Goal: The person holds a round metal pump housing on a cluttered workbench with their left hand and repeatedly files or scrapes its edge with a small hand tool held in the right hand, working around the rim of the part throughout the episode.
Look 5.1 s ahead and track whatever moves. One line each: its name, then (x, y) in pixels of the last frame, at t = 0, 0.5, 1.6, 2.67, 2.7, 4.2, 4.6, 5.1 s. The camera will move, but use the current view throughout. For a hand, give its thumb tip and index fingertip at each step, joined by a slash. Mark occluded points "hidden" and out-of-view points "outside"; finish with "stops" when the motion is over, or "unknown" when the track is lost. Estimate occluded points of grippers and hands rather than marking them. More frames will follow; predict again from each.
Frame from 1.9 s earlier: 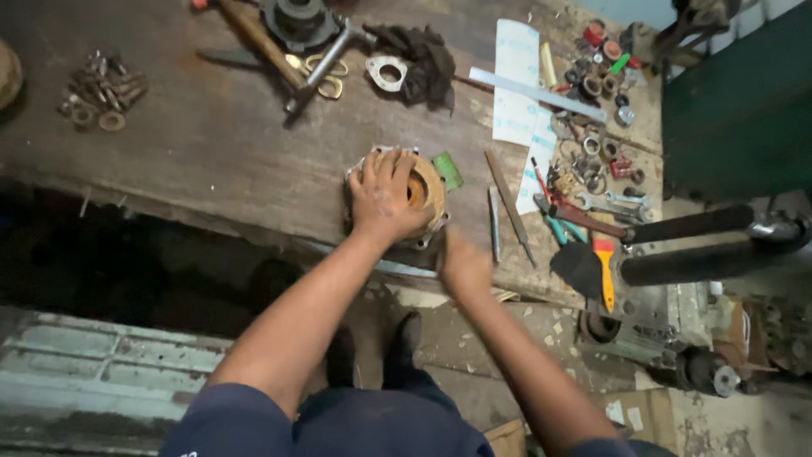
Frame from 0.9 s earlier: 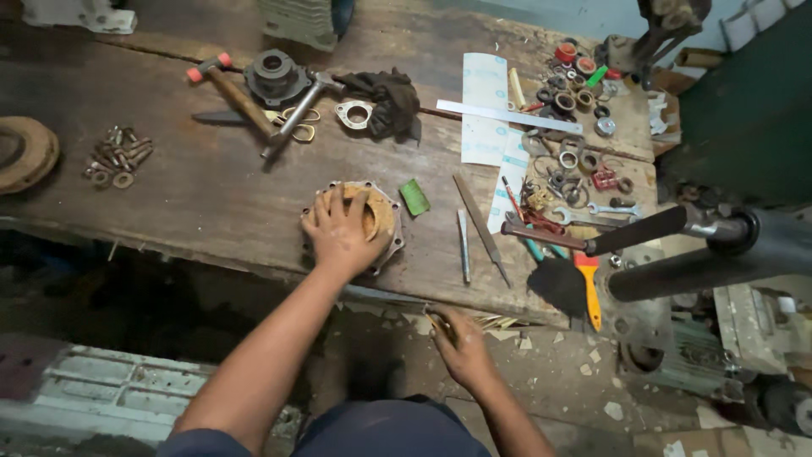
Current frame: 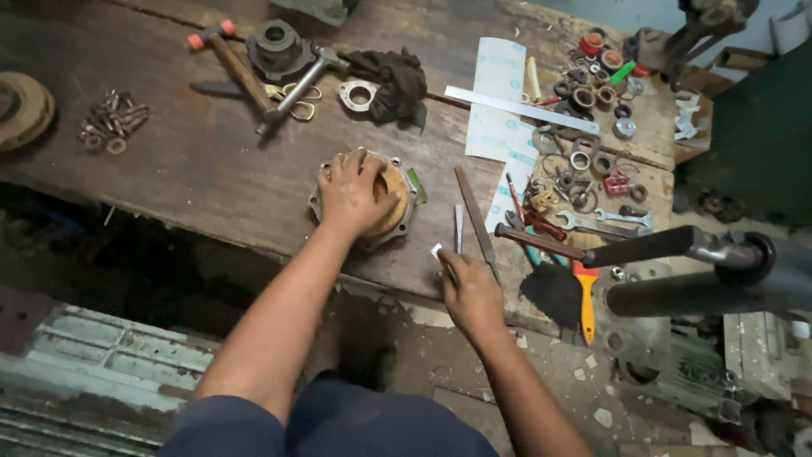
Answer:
round rusty metal pump housing: (363, 199) (358, 213) stops
small yellow utility knife: (448, 265) (420, 231) (435, 235) (423, 241) (423, 239) (429, 245) (426, 236) (428, 230)
left hand: (405, 193)/(387, 151) (390, 214)/(384, 181) (397, 218)/(393, 182) (391, 216)/(377, 184) (390, 216)/(377, 184) (394, 219)/(382, 184) (394, 217)/(380, 180) (395, 214)/(380, 177)
right hand: (445, 275)/(443, 254) (415, 241)/(417, 217) (436, 243)/(432, 218) (422, 257)/(417, 233) (422, 257)/(416, 234) (435, 247)/(426, 228) (432, 248)/(422, 227) (431, 239)/(423, 226)

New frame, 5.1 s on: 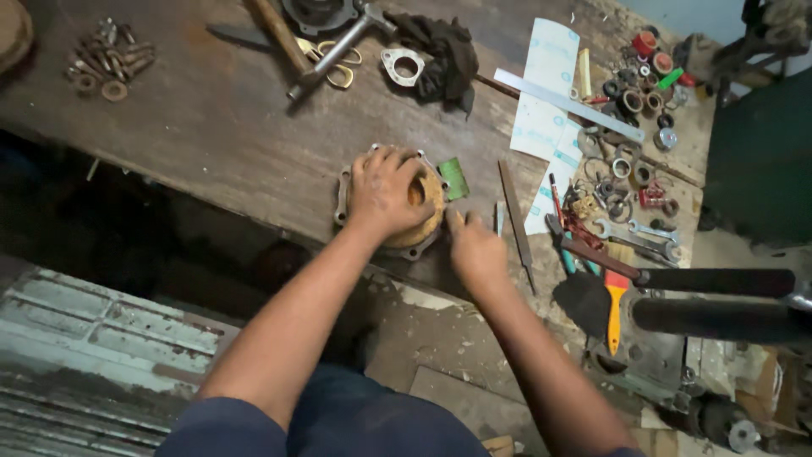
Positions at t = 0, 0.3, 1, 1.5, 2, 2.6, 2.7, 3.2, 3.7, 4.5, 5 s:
small yellow utility knife: (458, 223) (459, 240) (459, 234) (457, 217) (457, 216) (458, 237) (456, 212) (456, 221) (463, 247) (460, 252) (461, 263)
left hand: (434, 206)/(422, 164) (433, 206)/(424, 168) (436, 206)/(424, 166) (437, 205)/(425, 163) (436, 206)/(425, 163) (433, 209)/(425, 169) (434, 206)/(425, 165) (434, 201)/(429, 162) (425, 222)/(431, 182) (434, 230)/(437, 190) (428, 226)/(436, 188)
right hand: (461, 234)/(452, 219) (467, 236)/(455, 217) (467, 244)/(455, 227) (465, 236)/(456, 216) (465, 229)/(456, 212) (461, 228)/(453, 206) (463, 225)/(453, 205) (456, 225)/(447, 200) (462, 257)/(463, 233) (463, 254)/(457, 229) (461, 270)/(459, 243)

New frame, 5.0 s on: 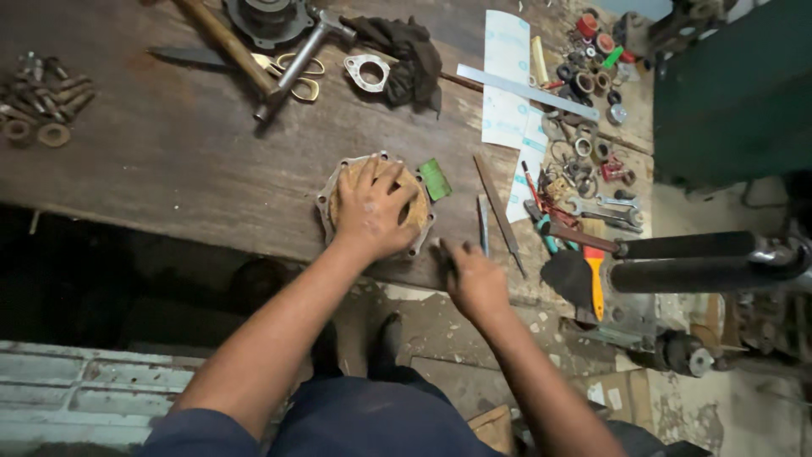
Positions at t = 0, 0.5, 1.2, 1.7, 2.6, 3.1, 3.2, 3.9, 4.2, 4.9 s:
small yellow utility knife: (448, 258) (435, 234) (438, 227) (440, 223) (439, 239) (440, 241) (438, 220) (441, 232) (438, 213) (442, 234)
right hand: (449, 264)/(443, 238) (439, 253)/(431, 222) (445, 241)/(435, 220) (449, 236)/(438, 219) (440, 235)/(429, 218) (449, 239)/(438, 222) (448, 235)/(439, 222) (446, 235)/(433, 218) (447, 228)/(437, 214) (446, 221)/(434, 204)

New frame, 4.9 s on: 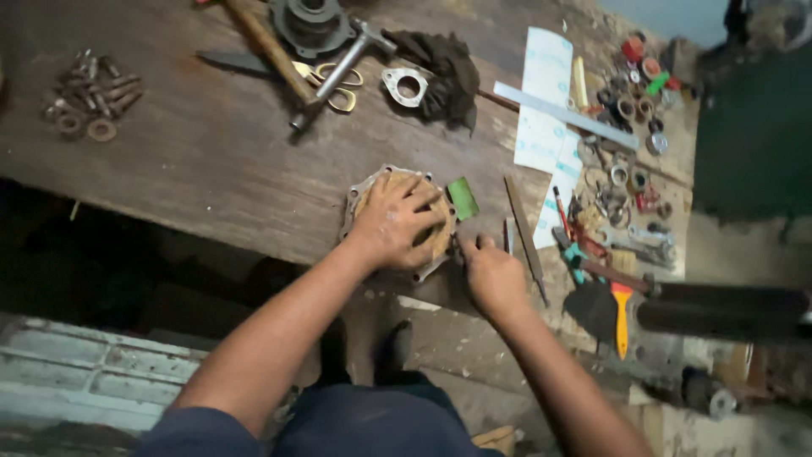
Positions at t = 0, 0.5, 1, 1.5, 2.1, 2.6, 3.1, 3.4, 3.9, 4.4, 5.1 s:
small yellow utility knife: (464, 253) (462, 268) (448, 258) (455, 256) (452, 233) (456, 235) (459, 242) (456, 227) (455, 223) (458, 236) (440, 199)
left hand: (427, 253)/(441, 218) (421, 249)/(426, 197) (420, 249)/(419, 203) (426, 252)/(424, 205) (421, 249)/(426, 204) (422, 250)/(426, 204) (422, 250)/(428, 203) (423, 249)/(427, 202) (423, 246)/(427, 200) (417, 248)/(431, 204) (424, 258)/(441, 209)
right hand: (469, 240)/(459, 221) (456, 273)/(460, 251) (453, 269)/(446, 242) (461, 257)/(452, 239) (461, 256)/(447, 233) (461, 245)/(448, 221) (468, 247)/(454, 221) (465, 248)/(451, 223) (457, 233)/(447, 213) (469, 235)/(446, 209) (450, 214)/(435, 195)

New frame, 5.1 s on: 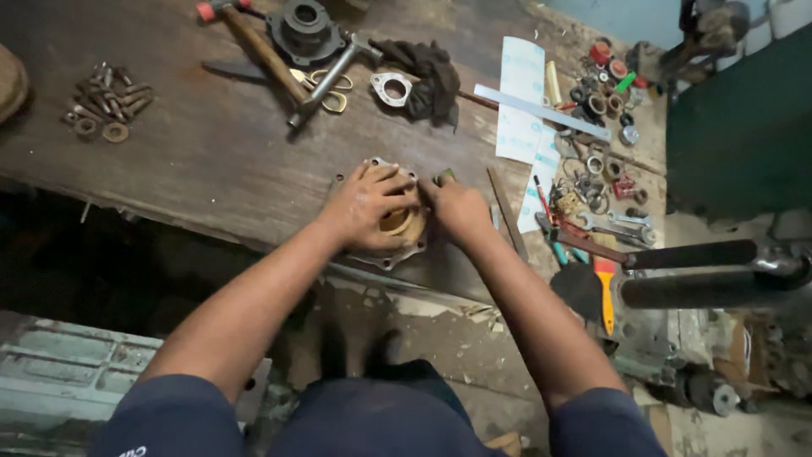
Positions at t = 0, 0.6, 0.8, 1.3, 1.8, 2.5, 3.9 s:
small yellow utility knife: (428, 192) (409, 176) (438, 222) (478, 289) (466, 294) (451, 249) (449, 239)
left hand: (414, 243)/(427, 196) (416, 215)/(365, 159) (405, 212)/(367, 155) (398, 222)/(370, 158) (415, 195)/(350, 163) (419, 203)/(396, 158) (430, 202)/(407, 163)
right hand: (438, 206)/(423, 188) (414, 181)/(400, 169) (439, 226)/(422, 217) (477, 297)/(468, 276) (465, 301)/(457, 277) (449, 259)/(446, 237) (449, 243)/(445, 225)

